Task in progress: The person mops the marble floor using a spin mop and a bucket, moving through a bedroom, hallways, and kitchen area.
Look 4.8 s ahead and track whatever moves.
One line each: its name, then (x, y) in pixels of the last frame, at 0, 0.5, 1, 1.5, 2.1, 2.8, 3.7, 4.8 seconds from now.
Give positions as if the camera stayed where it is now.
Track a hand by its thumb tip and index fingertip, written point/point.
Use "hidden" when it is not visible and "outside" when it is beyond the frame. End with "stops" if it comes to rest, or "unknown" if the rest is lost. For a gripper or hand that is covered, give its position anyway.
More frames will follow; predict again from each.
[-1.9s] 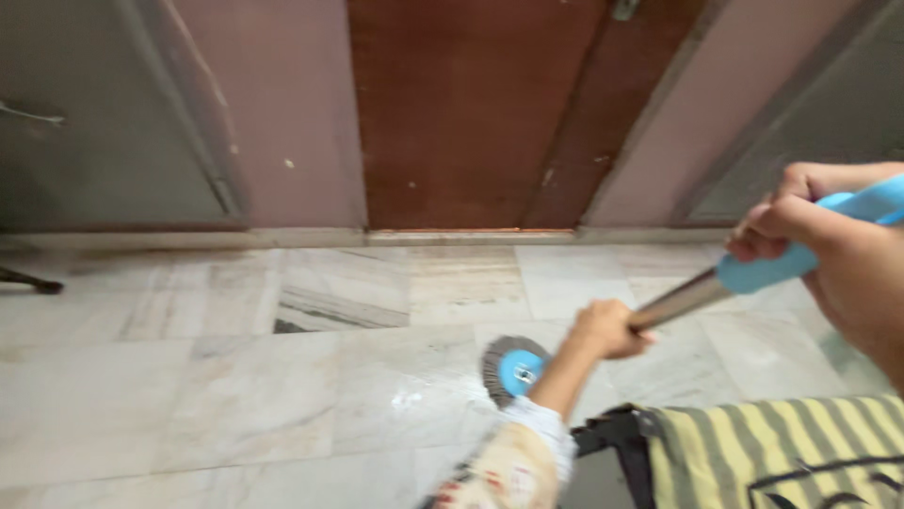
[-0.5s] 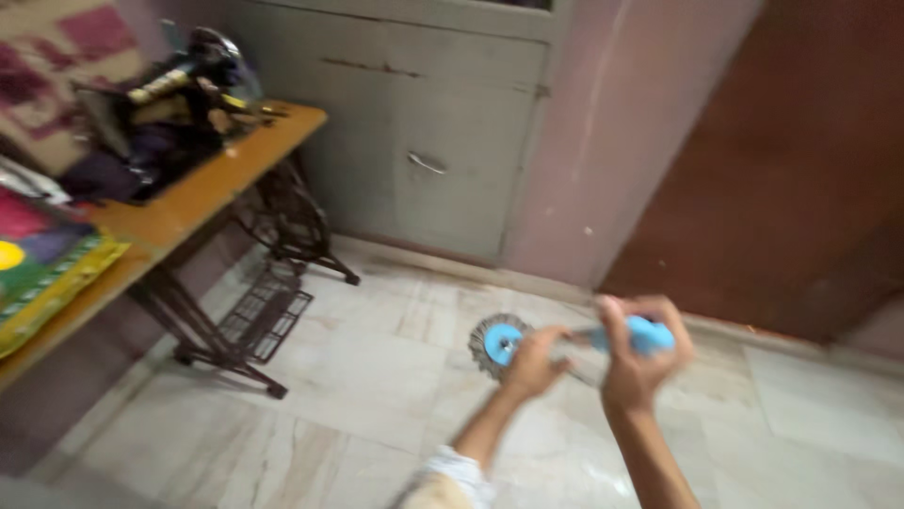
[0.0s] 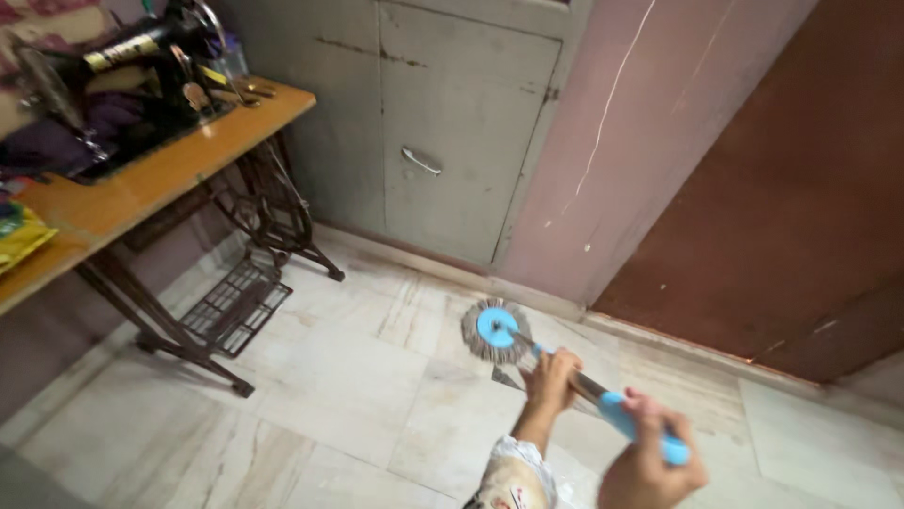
spin mop with blue grip and round blue head: (558, 368) (494, 262) (387, 235) (577, 304) (582, 334) (243, 327) outside (178, 445)
left hand: (573, 373)/(579, 362) (536, 281)/(531, 276) (417, 251)/(410, 242) (605, 321)/(597, 313) (612, 339)/(602, 336) (299, 329)/(293, 334) outside (274, 423)/(264, 411)
right hand: (649, 401)/(638, 403) (538, 191)/(533, 202) (413, 187)/(416, 202) (688, 277)/(692, 294) (627, 257)/(615, 264) (242, 294)/(251, 311) outside (141, 454)/(151, 472)

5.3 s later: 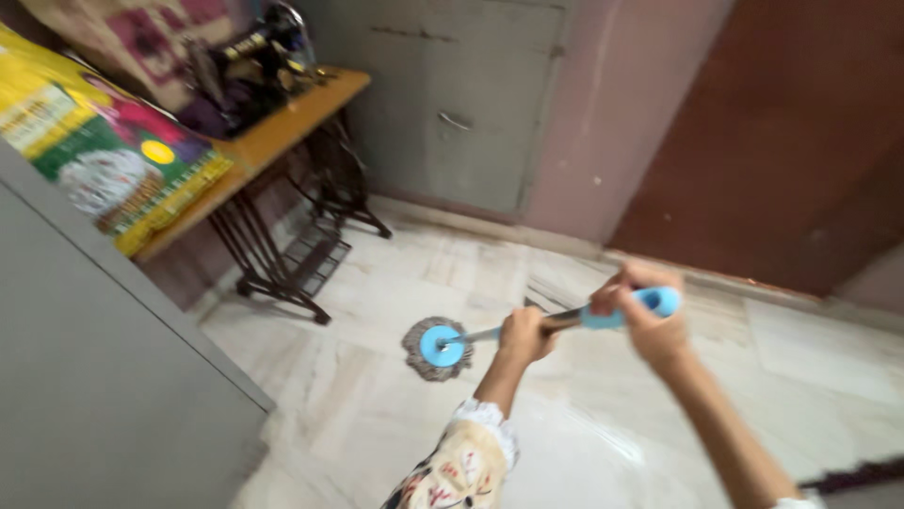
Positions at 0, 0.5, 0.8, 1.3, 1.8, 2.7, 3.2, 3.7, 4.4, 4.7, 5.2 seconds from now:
spin mop with blue grip and round blue head: (530, 327) outside outside (410, 316) (230, 305) (726, 487) outside outside outside outside outside
left hand: (556, 336)/(543, 329) outside outside (458, 305)/(447, 305) (274, 306)/(281, 301) (787, 493)/(758, 469) outside (596, 495)/(578, 473) (321, 467)/(308, 465) outside outside
right hand: (615, 292)/(617, 308) outside outside (404, 219)/(398, 223) (270, 307)/(270, 306) outside outside (560, 490)/(547, 487) outside outside outside

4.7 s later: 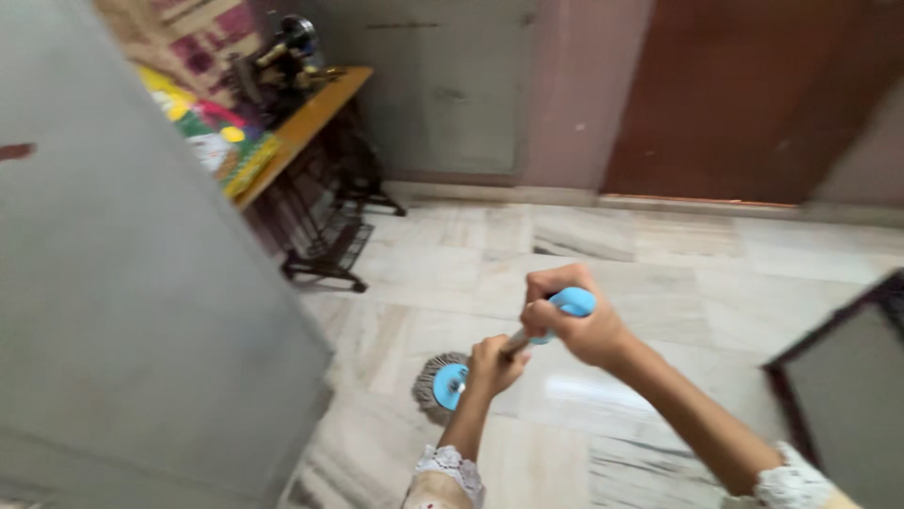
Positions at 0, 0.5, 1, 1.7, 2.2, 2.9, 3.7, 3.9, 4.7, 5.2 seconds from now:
spin mop with blue grip and round blue head: (494, 359) outside outside outside hidden hidden hidden hidden hidden hidden
left hand: (526, 358)/(514, 355) outside outside outside unknown
right hand: (535, 313)/(543, 327) outside outside unknown

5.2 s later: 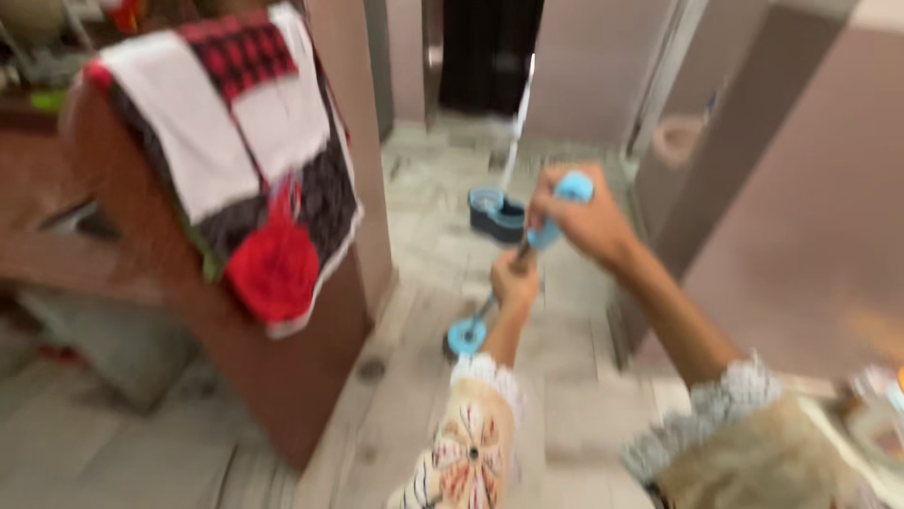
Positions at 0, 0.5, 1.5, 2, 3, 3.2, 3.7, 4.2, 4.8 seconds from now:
spin mop with blue grip and round blue head: (513, 273) (520, 164) (530, 125) (533, 94) (523, 96) (531, 67) (534, 35) (516, 52) (515, 55)
left hand: (535, 257)/(526, 254) (533, 177)/(529, 178) (539, 137)/(528, 123) (542, 93)/(539, 97) (532, 100)/(529, 104) (542, 68)/(540, 71) (548, 23)/(547, 22) (530, 39)/(529, 38) (511, 10)/(511, 14)
right hand: (537, 207)/(542, 220) (527, 117)/(533, 123) (529, 109)/(530, 112) (536, 65)/(537, 70) (522, 57)/(524, 63) (531, 11)/(535, 17) outside unknown

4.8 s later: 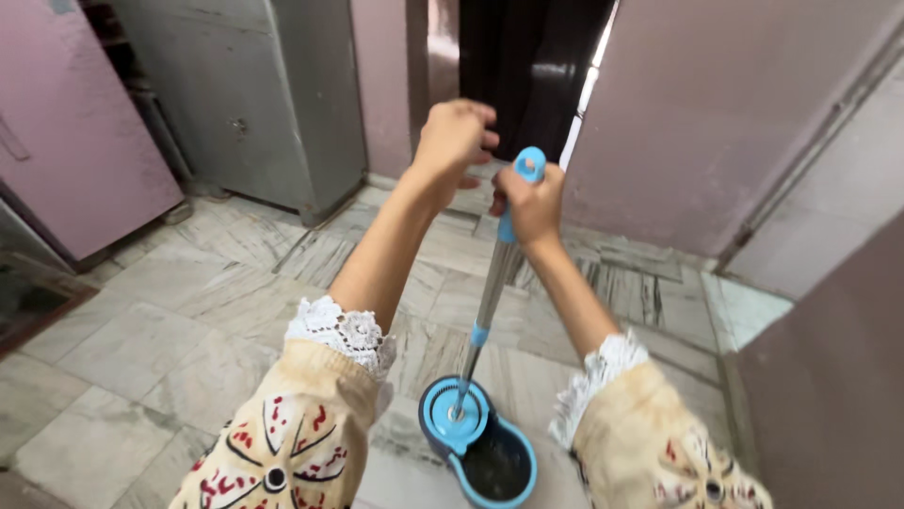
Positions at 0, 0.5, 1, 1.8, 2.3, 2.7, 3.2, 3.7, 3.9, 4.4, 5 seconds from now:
spin mop with blue grip and round blue head: (490, 293) (481, 272) hidden hidden (484, 301) (502, 243) (527, 166) (511, 274) (506, 311) (408, 305) outside
left hand: (494, 133)/(498, 131) (530, 157)/(520, 142) (542, 226)/(533, 208) (547, 180)/(538, 176) (550, 197)/(537, 173) (546, 199)/(534, 194) (546, 160)/(533, 141) (530, 241)/(520, 235) (515, 268)/(517, 266) (426, 255)/(413, 274) outside
right hand: (498, 163)/(498, 182) (471, 148)/(479, 143) (484, 227)/(490, 214) (503, 185)/(505, 175) (506, 195)/(518, 179) (504, 208)/(511, 199) (514, 152)/(524, 135) (489, 252)/(496, 239) (491, 281)/(492, 279) (312, 181)/(325, 191) unknown

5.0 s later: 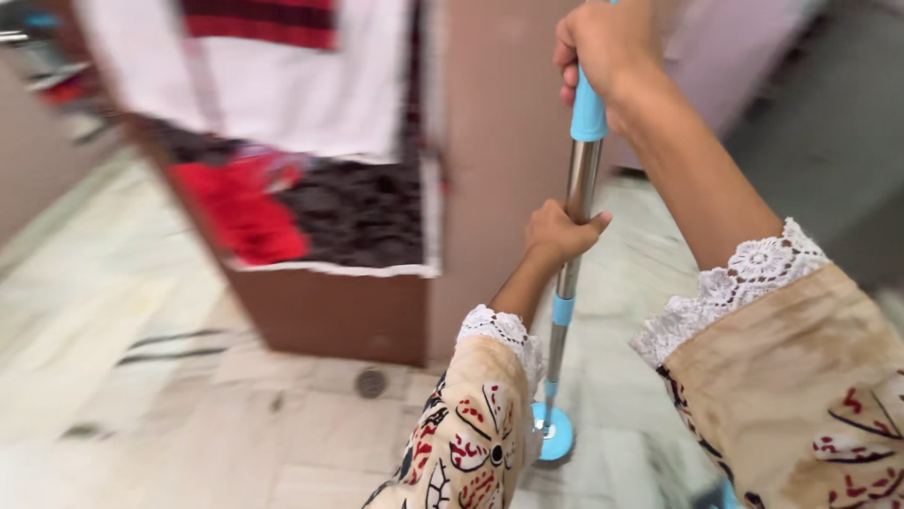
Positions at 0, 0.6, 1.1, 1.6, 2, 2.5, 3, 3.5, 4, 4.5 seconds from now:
spin mop with blue grip and round blue head: (572, 247) outside outside outside outside outside outside outside outside outside
left hand: (609, 219)/(581, 230) outside outside outside outside outside outside outside outside outside
right hand: (564, 42)/(569, 50) outside outside outside outside outside outside outside outside outside

